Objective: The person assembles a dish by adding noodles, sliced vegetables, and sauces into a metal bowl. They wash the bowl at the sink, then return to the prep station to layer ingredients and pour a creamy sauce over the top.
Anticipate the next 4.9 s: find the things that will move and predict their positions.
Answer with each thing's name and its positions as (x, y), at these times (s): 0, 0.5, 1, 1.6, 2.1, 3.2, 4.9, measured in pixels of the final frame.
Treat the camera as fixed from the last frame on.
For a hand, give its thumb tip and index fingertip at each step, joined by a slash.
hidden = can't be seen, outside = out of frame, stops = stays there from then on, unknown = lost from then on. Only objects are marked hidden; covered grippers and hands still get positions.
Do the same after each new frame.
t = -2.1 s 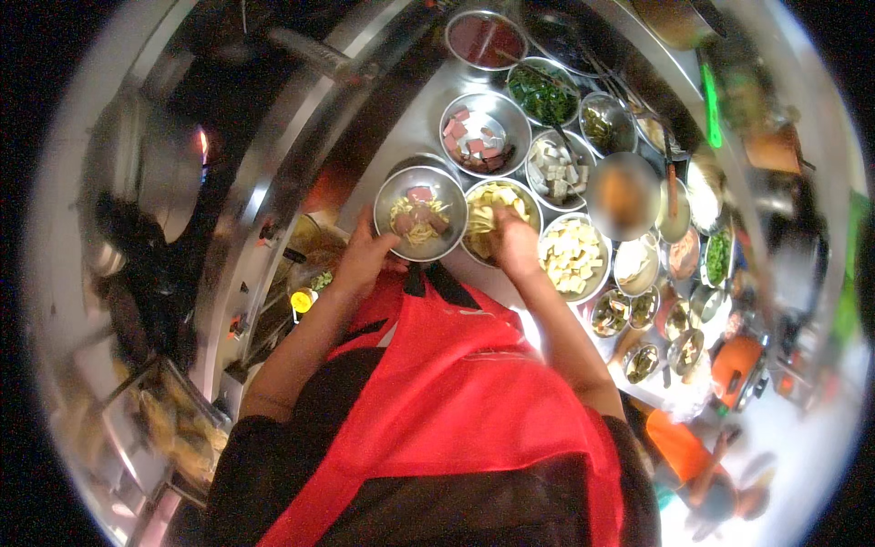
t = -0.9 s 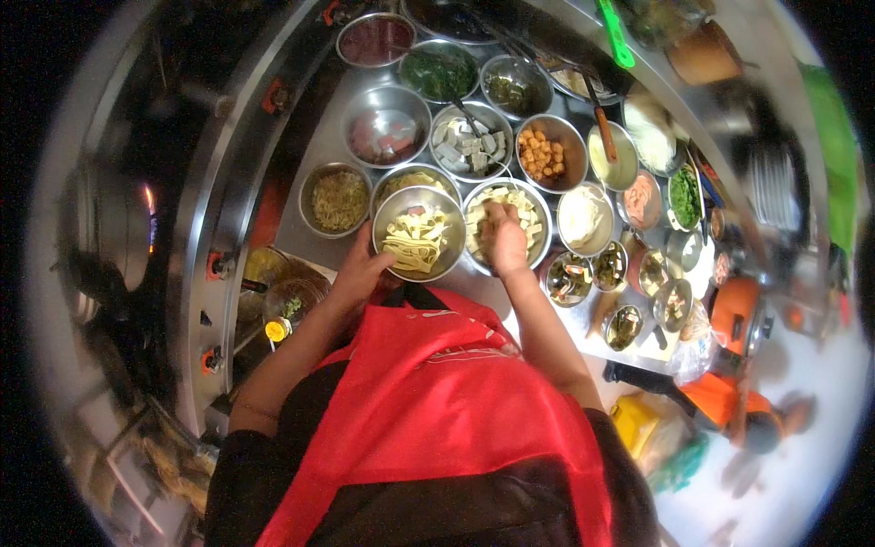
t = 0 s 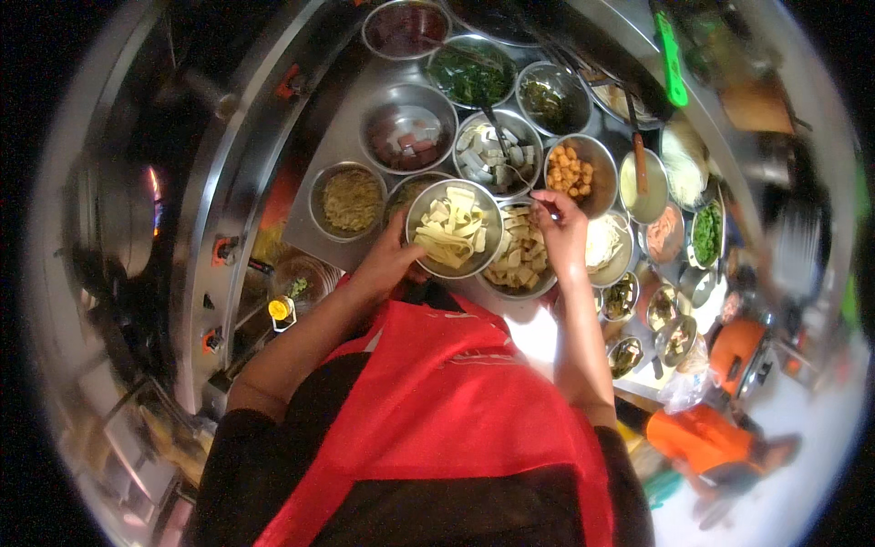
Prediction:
steel bowl of mixed ingredients: (454, 228) (436, 218) (437, 211) (439, 215) (446, 217) (452, 221) (494, 203)
handful of translucent white slices: hidden hidden hidden (507, 174) (453, 200) (459, 206) (502, 189)
handful of pale yellow strips: (446, 241) (431, 230) (432, 224) (434, 228) (438, 231) (443, 232) (485, 216)
handful of tofu pieces: (458, 208) (439, 197) (439, 191) (442, 195) (448, 186) (457, 191) (497, 175)
left hand: (426, 246)/(418, 208) (410, 241)/(400, 206) (410, 235)/(399, 201) (414, 238)/(405, 203) (419, 240)/(410, 202) (427, 239)/(417, 201) (464, 222)/(459, 187)
right hand: (539, 208)/(537, 196) (479, 163)/(481, 139) (470, 149)/(480, 132) (497, 172)/(503, 149) (488, 176)/(484, 168) (512, 244)/(517, 239) (637, 84)/(641, 67)

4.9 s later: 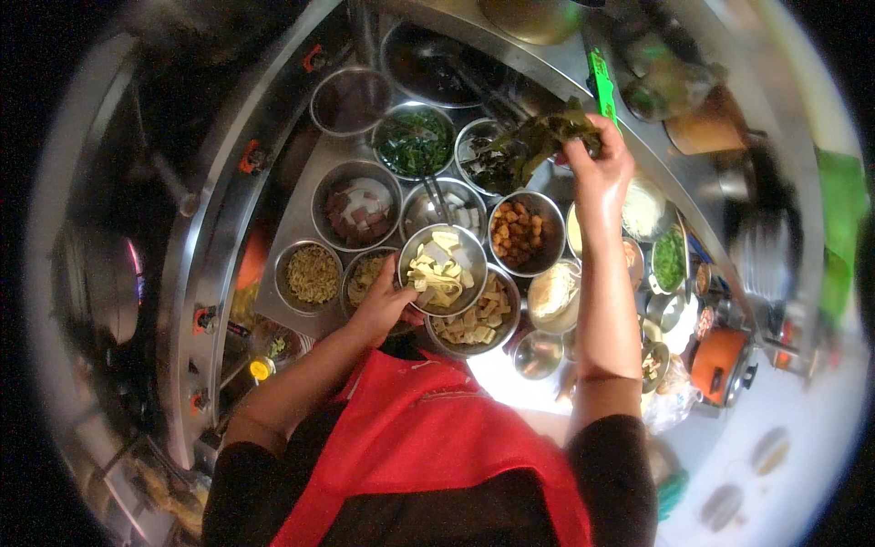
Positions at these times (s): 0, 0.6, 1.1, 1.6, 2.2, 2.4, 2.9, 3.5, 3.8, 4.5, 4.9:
steel bowl of mixed ingredients: (443, 269) (438, 272) (442, 271) (451, 281) (446, 332) (452, 345) (491, 400) (483, 386) (487, 378) stops
bunch of dark green seaweed: (536, 142) (531, 128) (570, 100) (474, 273) (447, 363) (460, 345) (505, 399) (485, 387) (489, 379) stops
handful of translucent white slices: (450, 256) (449, 258) (453, 256) (448, 270) (442, 288) (442, 297) hidden hidden hidden hidden hidden
left hand: (415, 292)/(410, 257) (415, 295)/(410, 259) (421, 288)/(411, 252) (427, 292)/(420, 253) (427, 330)/(426, 291) (427, 341)/(427, 304) (444, 383)/(448, 352) (449, 373)/(450, 354) (443, 368)/(444, 349) (389, 404)/(389, 396) (459, 427)/(454, 413)
right hand: (568, 139)/(571, 120) (558, 124)/(556, 108) (609, 104)/(613, 84) (503, 274)/(495, 238) (473, 325)/(455, 295) (502, 336)/(496, 317) (474, 384)/(476, 384) (549, 417)/(549, 413) (621, 399)/(619, 396) (687, 316)/(690, 319) (699, 312)/(700, 304)

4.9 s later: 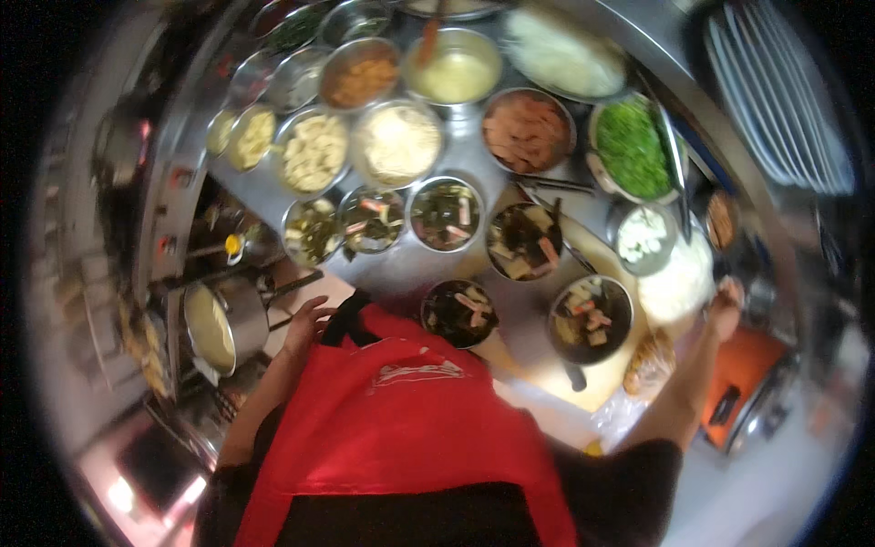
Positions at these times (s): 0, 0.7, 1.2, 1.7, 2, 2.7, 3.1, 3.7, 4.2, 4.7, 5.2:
steel bowl of mixed ingredients: (313, 231) (313, 231) (317, 235) (294, 275) (304, 266) (321, 232) stops
bunch of dark green seaweed: (314, 231) (314, 231) (319, 237) (296, 277) (305, 267) hidden hidden hidden hidden hidden hidden
small green steel-lined bowl: hidden hidden hidden hidden hidden hidden hidden hidden hidden (61, 257) (169, 232)
red and white crab sticks: hidden hidden (346, 224) (321, 269) (311, 265) hidden hidden hidden hidden hidden hidden
left hand: (322, 311)/(329, 299) (341, 300)/(343, 287) (326, 248)/(323, 230) (301, 288)/(302, 260) (311, 278)/(312, 250) (290, 246)/(299, 226) (221, 285)/(225, 274) (190, 320)/(192, 317) (176, 331)/(177, 328) (157, 290)/(159, 275) (163, 248)/(178, 229)
right hand: (731, 292)/(734, 282) (602, 249)/(606, 236) (345, 239)/(345, 227) (353, 235)/(348, 232) (319, 251)/(315, 235) (244, 202)/(241, 195) (80, 223)/(78, 224) unknown

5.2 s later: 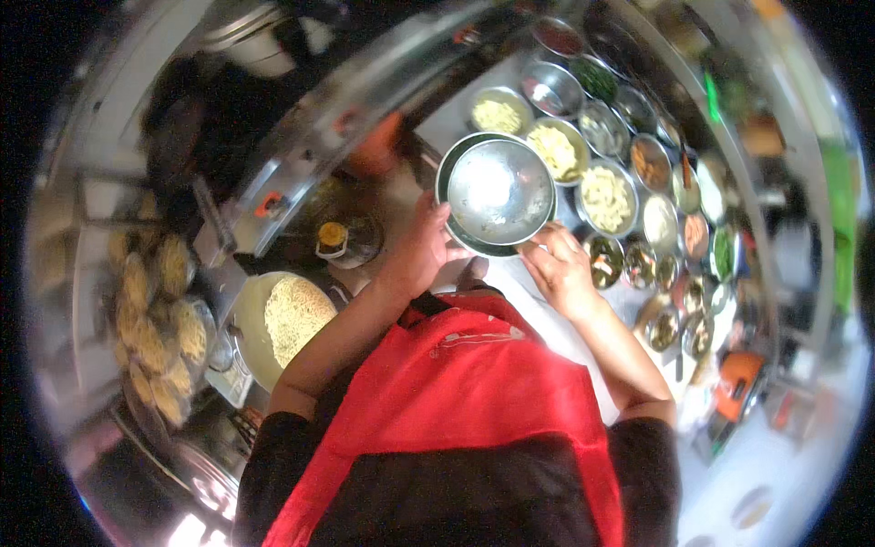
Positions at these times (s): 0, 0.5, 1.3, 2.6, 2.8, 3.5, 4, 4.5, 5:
small green steel-lined bowl: (499, 191) (602, 228) (613, 322) (646, 432) (658, 435) (698, 455) (715, 436) stops
large empty steel bowl: (492, 196) (597, 228) (592, 195) (656, 441) (665, 441) (704, 460) (722, 441) stops
left hand: (444, 204)/(457, 186) (569, 230)/(558, 194) (554, 196)/(559, 172) (634, 421)/(644, 409) (652, 430)/(660, 417) (696, 451)/(698, 445) (711, 437)/(714, 427) stops
right hand: (525, 260)/(522, 248) (602, 275)/(607, 259) (599, 334)/(604, 331) (634, 465)/(642, 463) (645, 481)/(648, 478) (592, 490)/(591, 488) (704, 467)/(704, 464) (715, 444)/(713, 441) (711, 443)/(710, 440)

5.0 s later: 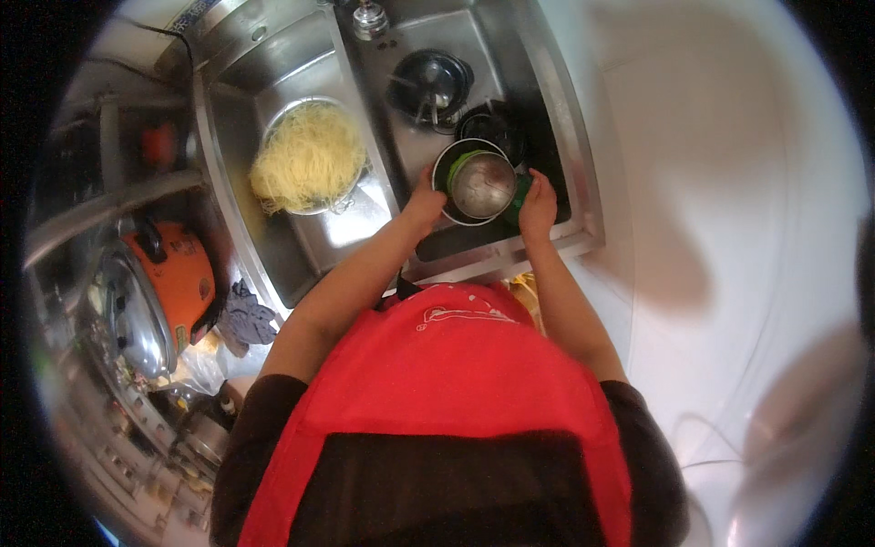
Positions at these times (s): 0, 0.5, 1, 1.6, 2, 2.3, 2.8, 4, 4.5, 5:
small green steel-lined bowl: (481, 185) (450, 116) (410, 95) (381, 65) (382, 61) (386, 64) (401, 68) (421, 100) (419, 93) (414, 97)
large empty steel bowl: (473, 182) (437, 108) (420, 53) stops
steel wool scrubber: hidden hidden hidden hidden hidden hidden (410, 91) (434, 98) (413, 134) (445, 92)
left hand: (445, 198)/(436, 161) (418, 137)/(401, 112) (396, 98)/(390, 94) (378, 70)/(372, 78) (373, 71)/(365, 78) (374, 73)/(367, 80) (386, 76)/(381, 80) (401, 107)/(391, 99) (397, 106)/(389, 98) (393, 102)/(385, 88)
right hand: (534, 180)/(533, 170) (482, 114)/(488, 103) (449, 87)/(450, 81) outside (499, 145)/(498, 133) (492, 156)/(486, 142) (422, 118)/(414, 80) (441, 133)/(424, 115) (423, 148)/(402, 119) (459, 118)/(439, 97)

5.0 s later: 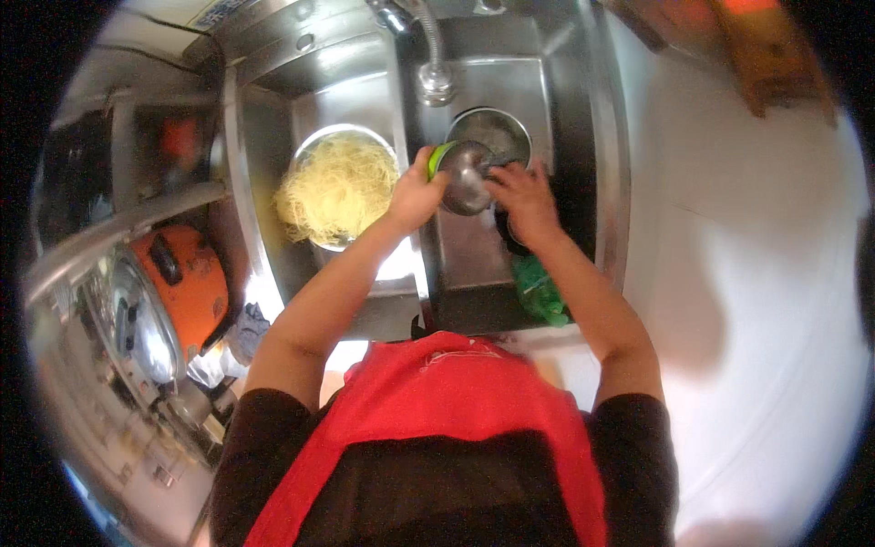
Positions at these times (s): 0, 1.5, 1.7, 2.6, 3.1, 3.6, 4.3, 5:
small green steel-lined bowl: (465, 176) (502, 163) (501, 161) (488, 254) (466, 219) (460, 235) (460, 235) hidden
large empty steel bowl: (489, 144) (489, 144) (489, 144) (479, 149) (479, 146) (478, 183) (487, 183) (487, 194)
steel wool scrubber: (498, 168) (531, 184) (484, 212) (517, 177) (468, 195) (480, 210) (473, 210) (476, 221)
left hand: (440, 169)/(434, 146) (473, 179)/(461, 108) (472, 178)/(447, 126) (474, 251)/(464, 245) (466, 214)/(452, 202) (445, 191)/(448, 155) (452, 203)/(451, 179) (463, 214)/(464, 195)
right hand: (506, 199)/(491, 175) (506, 174)/(514, 158) (491, 181)/(484, 173) (500, 198)/(516, 154) (484, 201)/(469, 179) (502, 225)/(482, 209) (487, 235)/(472, 221) (485, 232)/(471, 210)

